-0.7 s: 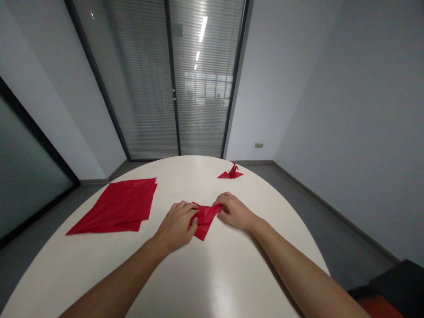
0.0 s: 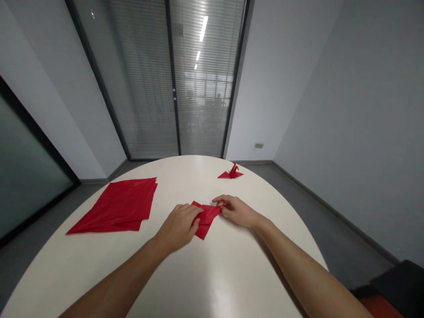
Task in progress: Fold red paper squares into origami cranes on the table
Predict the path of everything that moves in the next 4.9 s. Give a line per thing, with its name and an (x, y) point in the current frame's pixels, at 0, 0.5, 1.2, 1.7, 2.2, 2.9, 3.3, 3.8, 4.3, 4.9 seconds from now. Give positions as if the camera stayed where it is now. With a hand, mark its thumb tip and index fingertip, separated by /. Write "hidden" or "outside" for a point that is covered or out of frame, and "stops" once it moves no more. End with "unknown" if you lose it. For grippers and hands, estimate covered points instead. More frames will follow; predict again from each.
partly folded red origami paper: (205, 218) (205, 214) (204, 209) (204, 210) (203, 209) (204, 210) (203, 209) (203, 206) (204, 205) (200, 205)
left hand: (196, 219)/(204, 213) (196, 218)/(204, 212) (198, 219)/(205, 210) (198, 218)/(206, 208) (197, 220)/(205, 207) (196, 220)/(204, 210) (198, 225)/(203, 213) (198, 217)/(203, 212) (193, 209)/(198, 206) (192, 202)/(191, 198)
right hand: (222, 210)/(212, 204) (228, 206)/(216, 197) (208, 220)/(206, 200) (210, 223)/(204, 202) (211, 220)/(200, 207) (208, 230)/(199, 211) (207, 221)/(204, 222) (207, 217)/(203, 216) (215, 203)/(212, 187) (216, 196)/(219, 186)

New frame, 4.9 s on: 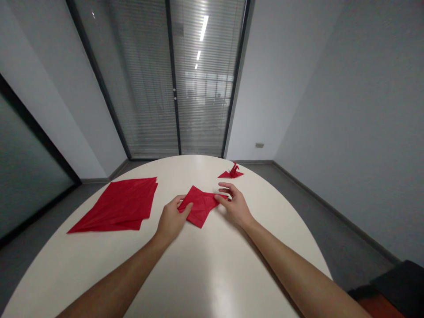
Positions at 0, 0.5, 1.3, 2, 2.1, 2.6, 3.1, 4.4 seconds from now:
left hand: (192, 202)/(191, 198) (192, 207)/(186, 190) (200, 220)/(202, 218) (195, 214)/(200, 212) (195, 216)/(204, 213) (199, 219)/(204, 213) (196, 224)/(207, 215) (196, 212)/(200, 208)
right hand: (216, 196)/(219, 186) (210, 208)/(203, 201) (209, 223)/(204, 207) (211, 209)/(210, 211) (211, 208)/(212, 210) (209, 213)/(202, 211) (213, 212)/(205, 210) (210, 218)/(206, 215)

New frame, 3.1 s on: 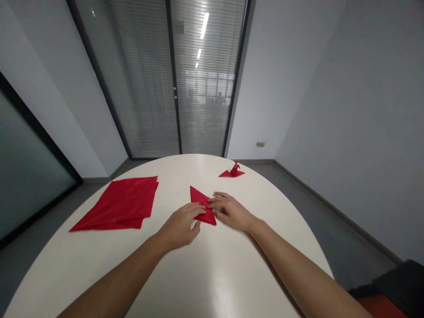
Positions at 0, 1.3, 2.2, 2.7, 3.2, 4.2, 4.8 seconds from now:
left hand: (197, 222)/(208, 213) (197, 211)/(201, 207) (202, 218)/(203, 211) (204, 224)/(203, 211) (202, 218)/(204, 212) (202, 219)/(203, 213) (203, 220)/(207, 205)
right hand: (214, 211)/(206, 208) (211, 217)/(206, 213) (210, 219)/(201, 211) (208, 231)/(199, 211) (209, 227)/(201, 206) (209, 215)/(203, 203) (209, 212)/(204, 201)

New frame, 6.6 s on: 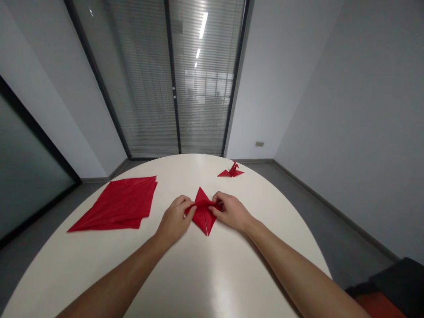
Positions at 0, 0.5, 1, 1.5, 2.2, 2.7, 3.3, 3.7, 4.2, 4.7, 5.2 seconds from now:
partly folded red origami paper: (203, 211) (204, 213) (208, 210) (210, 211) (211, 212) (209, 216) (210, 219) (210, 219) (208, 225) (204, 228) (208, 233)
left hand: (194, 206)/(198, 207) (194, 206)/(195, 201) (196, 203)/(197, 200) (197, 206)/(200, 203) (199, 211)/(202, 204) (192, 208)/(206, 195) (199, 210)/(204, 192) (199, 208)/(201, 193) (202, 210)/(205, 208) (200, 206)/(202, 212) (203, 211)/(204, 220)
right hand: (212, 208)/(214, 207) (209, 206)/(211, 207) (215, 206)/(209, 199) (216, 202)/(212, 199) (214, 203)/(211, 198) (211, 208)/(203, 193) (203, 214)/(209, 181) (208, 204)/(208, 196) (208, 204)/(204, 202) (212, 216)/(203, 208) (208, 205)/(202, 201)

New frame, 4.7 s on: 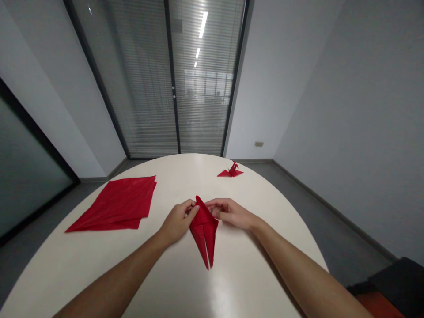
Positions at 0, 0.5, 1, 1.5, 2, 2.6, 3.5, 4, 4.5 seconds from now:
partly folded red origami paper: (204, 228) (207, 233) (207, 234) (203, 234) (203, 238) (198, 230) (203, 223) stops
left hand: (200, 206)/(201, 213) (203, 211)/(203, 220) (201, 209)/(198, 222) (200, 209)/(201, 216) (202, 213)/(202, 217) (197, 207)/(199, 211) (195, 205)/(196, 206) (195, 202)/(195, 208) (194, 200)/(194, 200)
right hand: (212, 216)/(203, 208) (207, 205)/(202, 201) (206, 202)/(205, 203) (210, 207)/(201, 203) (206, 206)/(204, 204) (207, 211)/(202, 200) (202, 216)/(199, 216) (202, 212)/(198, 219) (204, 212)/(196, 208)

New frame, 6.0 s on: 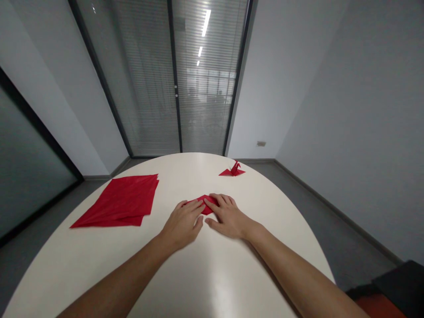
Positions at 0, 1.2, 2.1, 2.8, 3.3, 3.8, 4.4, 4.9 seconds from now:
left hand: (200, 216)/(209, 206) (200, 215)/(199, 199) (192, 206)/(193, 211) (189, 207)/(192, 209) (194, 215)/(202, 212) (200, 216)/(202, 213) (201, 227)/(204, 212) (201, 234)/(205, 213)
right hand: (207, 221)/(204, 200) (211, 214)/(202, 200) (212, 209)/(211, 212) (215, 208)/(208, 211) (218, 213)/(206, 215) (214, 218)/(201, 218) (214, 211)/(204, 212) (213, 212)/(205, 212)

